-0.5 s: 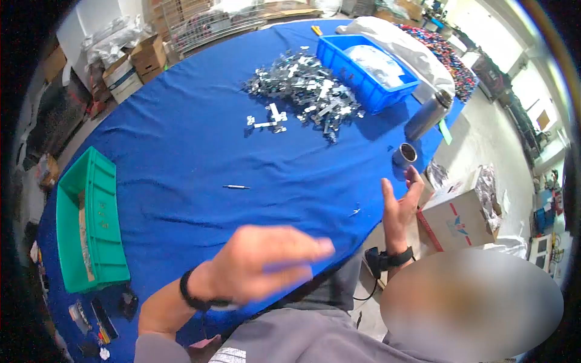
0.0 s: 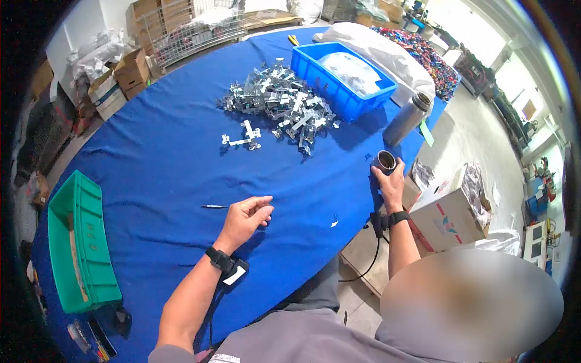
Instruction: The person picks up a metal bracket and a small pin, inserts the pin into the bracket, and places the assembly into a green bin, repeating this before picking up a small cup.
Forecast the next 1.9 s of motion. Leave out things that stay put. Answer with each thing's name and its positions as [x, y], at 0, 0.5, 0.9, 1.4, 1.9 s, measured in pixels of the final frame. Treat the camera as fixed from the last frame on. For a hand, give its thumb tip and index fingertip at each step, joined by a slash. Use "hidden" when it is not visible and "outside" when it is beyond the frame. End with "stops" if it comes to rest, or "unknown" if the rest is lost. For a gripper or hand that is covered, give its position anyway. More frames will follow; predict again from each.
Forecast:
small metal cup: [384, 163] [385, 162] [376, 174] outside hidden
right hand: [375, 167]/[398, 157] [374, 166]/[391, 156] [363, 185]/[385, 161] outside/[298, 313] outside

